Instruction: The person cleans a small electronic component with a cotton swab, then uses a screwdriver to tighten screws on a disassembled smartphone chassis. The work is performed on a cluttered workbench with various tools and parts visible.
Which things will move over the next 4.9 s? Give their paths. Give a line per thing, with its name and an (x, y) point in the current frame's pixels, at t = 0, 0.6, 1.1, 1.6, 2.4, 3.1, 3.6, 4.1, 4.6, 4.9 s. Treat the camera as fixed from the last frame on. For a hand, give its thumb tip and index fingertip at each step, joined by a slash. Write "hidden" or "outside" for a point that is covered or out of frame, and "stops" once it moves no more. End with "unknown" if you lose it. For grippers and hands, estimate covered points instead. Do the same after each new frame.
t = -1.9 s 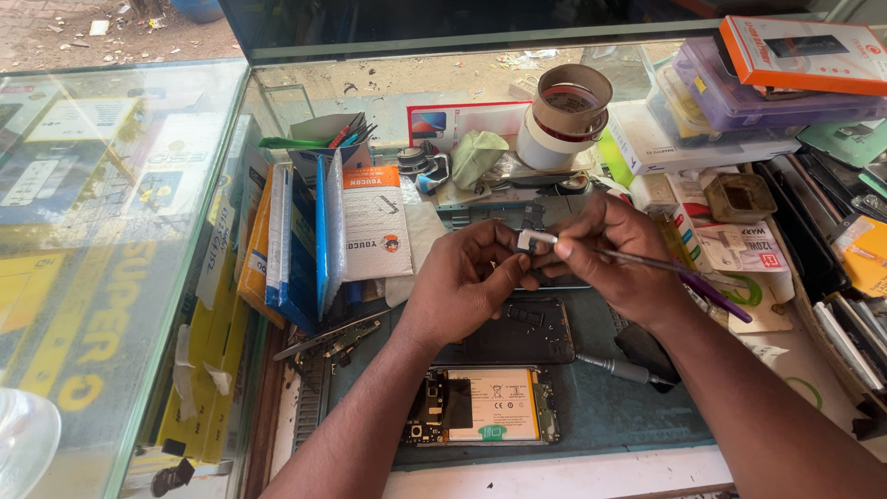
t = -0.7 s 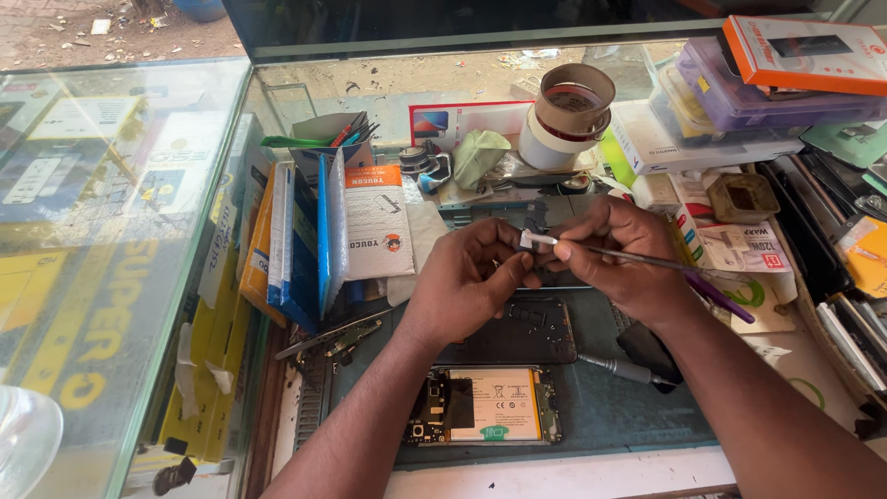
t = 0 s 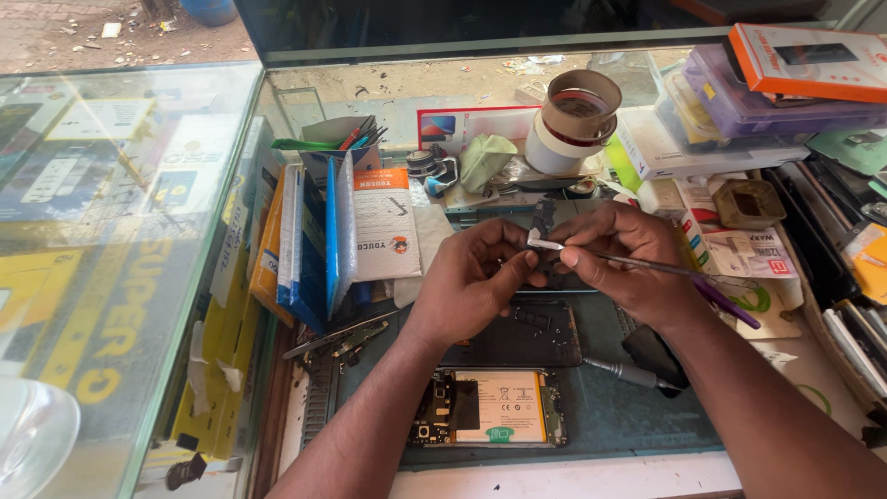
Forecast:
small dark electronic component: (542, 220) (523, 241) (520, 258) (525, 259) (527, 259) (525, 257) (527, 258) (527, 258) (516, 230) (514, 229)
left hand: (536, 257)/(535, 249) (498, 221)/(521, 236) (515, 236)/(512, 204) (526, 250)/(523, 196) (527, 250)/(530, 203) (525, 247)/(527, 202) (528, 250)/(528, 202) (528, 248)/(527, 203) (515, 234)/(515, 196) (512, 234)/(512, 194)
right hand: (574, 256)/(577, 245) (577, 260)/(584, 250) (578, 251)/(582, 244) (571, 254)/(574, 247) (577, 252)/(577, 248) (570, 252)/(571, 244) (573, 254)/(575, 244) (572, 253)/(576, 243) (588, 243)/(588, 246) (585, 252)/(581, 251)

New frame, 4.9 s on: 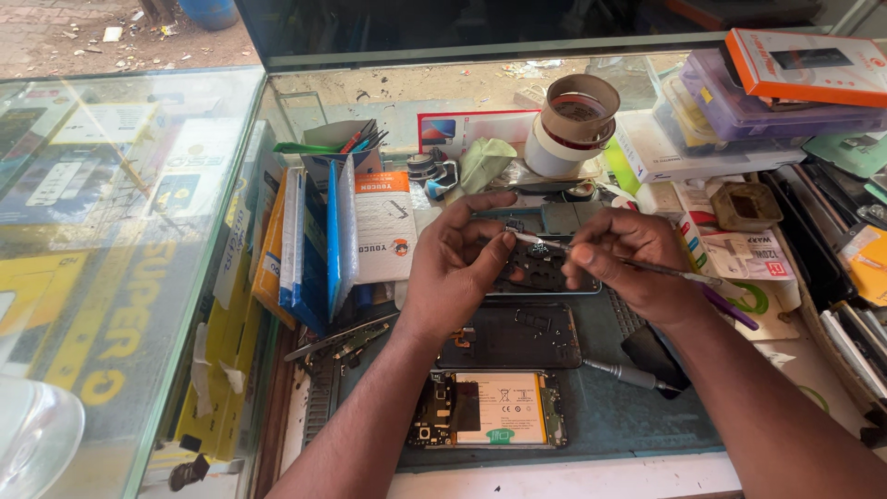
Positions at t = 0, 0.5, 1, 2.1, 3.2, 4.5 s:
thin metal tool with white swab tip: (619, 259) (620, 256) (622, 256) (660, 229) hidden hidden
small dark electronic component: (511, 231) (512, 231) (514, 232) (503, 232) (550, 249) hidden
left hand: (510, 236)/(510, 197) (514, 238)/(514, 199) (515, 238)/(515, 198) (501, 237)/(505, 202) (543, 283)/(567, 269) (504, 266)/(498, 260)
right hand: (583, 254)/(579, 253) (583, 250)/(579, 253) (584, 251)/(580, 253) (635, 243)/(664, 267) (579, 283)/(552, 235) (568, 459)/(551, 392)

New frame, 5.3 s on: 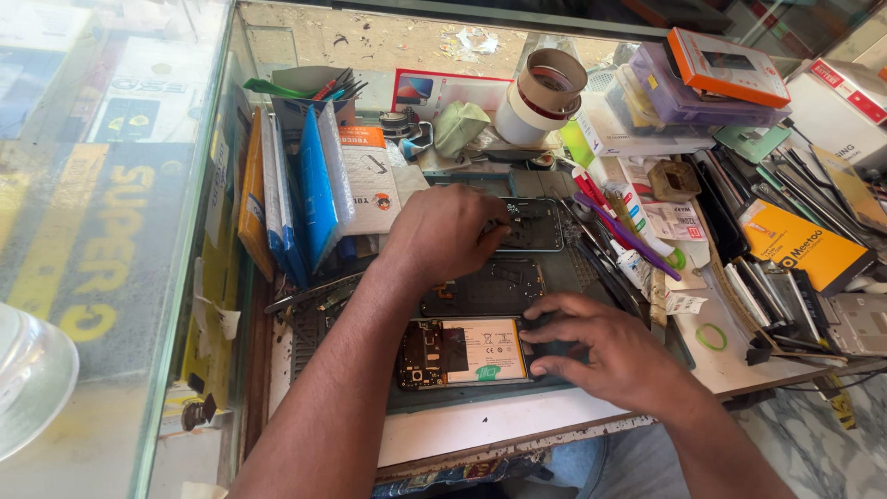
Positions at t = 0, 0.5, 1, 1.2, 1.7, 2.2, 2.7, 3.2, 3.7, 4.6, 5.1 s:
silver precision screwdriver: (597, 316) (597, 316) (597, 316) (602, 318) (611, 236) (586, 253) (571, 256) (588, 251) stops
left hand: (501, 232)/(501, 226) (512, 284)/(499, 264) (489, 235)/(474, 225) (489, 241)/(470, 230) (493, 263)/(471, 243) (499, 276)/(482, 260) (503, 278)/(485, 262) (522, 288)/(528, 274) (524, 287)/(530, 277) stops
right hand: (536, 375)/(528, 341) (538, 363)/(533, 335) (613, 334)/(612, 308) (592, 331)/(595, 309) (595, 244)/(628, 203) (567, 269)/(591, 227) (553, 272)/(577, 239) (575, 262)/(606, 224) (574, 263)/(605, 230) stops

